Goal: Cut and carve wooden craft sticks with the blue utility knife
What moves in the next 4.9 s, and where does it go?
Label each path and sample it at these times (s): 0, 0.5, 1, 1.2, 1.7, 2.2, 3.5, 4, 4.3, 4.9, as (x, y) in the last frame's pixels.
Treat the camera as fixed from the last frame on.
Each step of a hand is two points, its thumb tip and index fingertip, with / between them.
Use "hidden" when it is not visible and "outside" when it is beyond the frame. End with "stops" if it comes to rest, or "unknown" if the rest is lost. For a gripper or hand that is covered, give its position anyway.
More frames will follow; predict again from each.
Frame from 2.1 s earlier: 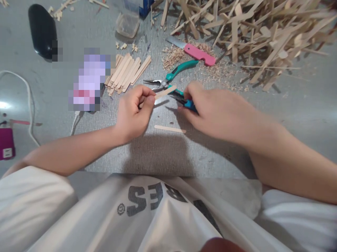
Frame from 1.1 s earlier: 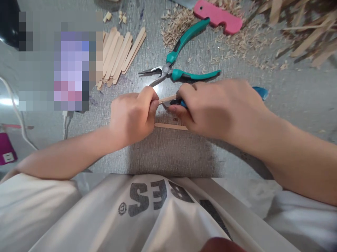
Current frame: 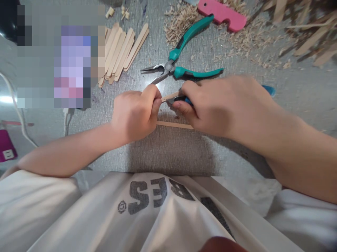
blue utility knife: (215, 98) (217, 102) (213, 105) (210, 108) (208, 87) (197, 103) hidden (198, 105) stops
wooden craft stick: (165, 99) (166, 101) (165, 94) (161, 94) (169, 105) (169, 109) (174, 104) (168, 104) stops
left hand: (157, 100)/(155, 102) (159, 103)/(156, 106) (155, 96)/(156, 100) (154, 96)/(157, 98) (172, 108)/(161, 111) (168, 109)/(160, 116) (166, 104)/(160, 110) (162, 102)/(156, 111) (164, 103)/(156, 111) (165, 103)/(155, 112)
right hand: (173, 103)/(180, 100) (174, 105)/(182, 107) (171, 90)/(186, 111) (173, 80)/(188, 106) (158, 99)/(180, 101) (174, 112)/(184, 116) unknown

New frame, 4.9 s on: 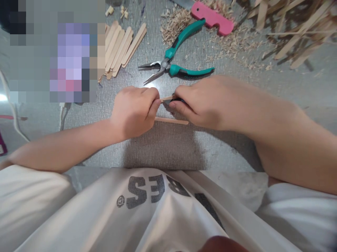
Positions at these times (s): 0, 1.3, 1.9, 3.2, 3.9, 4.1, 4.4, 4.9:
blue utility knife: (190, 103) (204, 100) (203, 100) (205, 102) (201, 107) (200, 107) (198, 98) (197, 97)
wooden craft stick: (163, 100) (161, 98) (162, 99) (161, 101) (160, 96) (160, 96) (159, 90) (159, 89)
left hand: (161, 100)/(151, 109) (154, 100)/(149, 108) (156, 101)/(152, 106) (157, 104)/(148, 115) (155, 104)/(146, 114) (155, 102)/(145, 113) (153, 97)/(145, 109) (153, 96)/(143, 108)
right hand: (167, 107)/(179, 113) (167, 104)/(174, 104) (167, 105)/(175, 106) (166, 107)/(172, 107) (166, 104)/(167, 94) (165, 103)/(166, 95) (165, 98)/(167, 91) (162, 97)/(167, 91)

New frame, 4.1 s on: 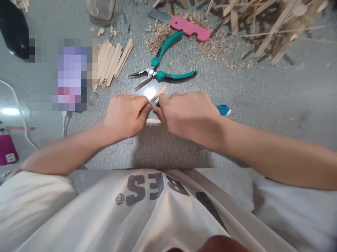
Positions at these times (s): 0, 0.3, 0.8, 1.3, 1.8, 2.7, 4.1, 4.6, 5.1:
blue utility knife: (191, 108) (188, 99) (187, 98) (186, 95) (187, 94) (184, 92) (178, 92) (180, 101) (180, 97)
wooden craft stick: (152, 100) (150, 95) (149, 94) (149, 93) (149, 92) (152, 85) (152, 87) stops
left hand: (148, 106)/(140, 117) (145, 102)/(138, 113) (145, 100)/(136, 112) (144, 99)/(138, 112) (143, 99)/(138, 112) (144, 95)/(145, 108) (148, 98)/(148, 111) stops
right hand: (157, 106)/(160, 99) (156, 101)/(160, 95) (154, 101)/(159, 95) (152, 100)/(160, 95) (151, 100)/(161, 96) (151, 97)/(160, 95) (159, 90)/(164, 87) (154, 101)/(162, 98) (157, 98)/(163, 96)

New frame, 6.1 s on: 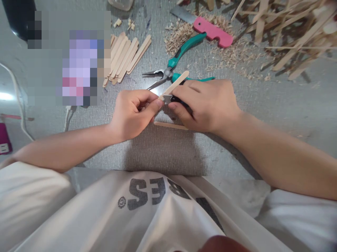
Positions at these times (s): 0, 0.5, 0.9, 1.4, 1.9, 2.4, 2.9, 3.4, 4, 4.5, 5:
blue utility knife: (193, 104) (193, 104) (192, 104) (198, 96) (196, 100) (205, 102) (206, 103) (205, 104) (203, 110) (204, 106) (204, 105)
wooden craft stick: (168, 91) (169, 89) (169, 90) (168, 91) (167, 91) (163, 102) (163, 105) (163, 104) (162, 99) (165, 100) (164, 103)
left hand: (166, 100)/(159, 114) (166, 100)/(159, 114) (167, 101)/(156, 116) (166, 100)/(157, 114) (163, 103)/(160, 111) (157, 106)/(152, 113) (156, 109)/(152, 115) (156, 108)/(154, 112) (152, 107)/(152, 109) (156, 105)/(151, 111) (156, 107)/(152, 111)
right hand: (167, 103)/(169, 99) (166, 104)/(171, 101) (164, 104)/(170, 100) (176, 91)/(176, 86) (168, 102)/(171, 100) (169, 108)/(175, 108) (168, 109)/(175, 110) (169, 110)/(175, 111) (165, 108)/(169, 103) (165, 108)/(171, 103) (168, 109)/(169, 97)

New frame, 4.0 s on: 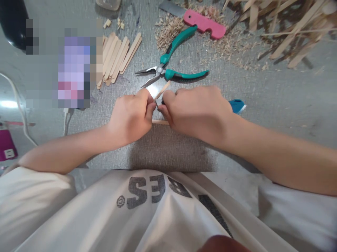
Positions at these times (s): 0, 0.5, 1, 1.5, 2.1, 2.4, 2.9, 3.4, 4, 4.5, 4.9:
wooden craft stick: (157, 97) (160, 98) (159, 101) (157, 104) stops

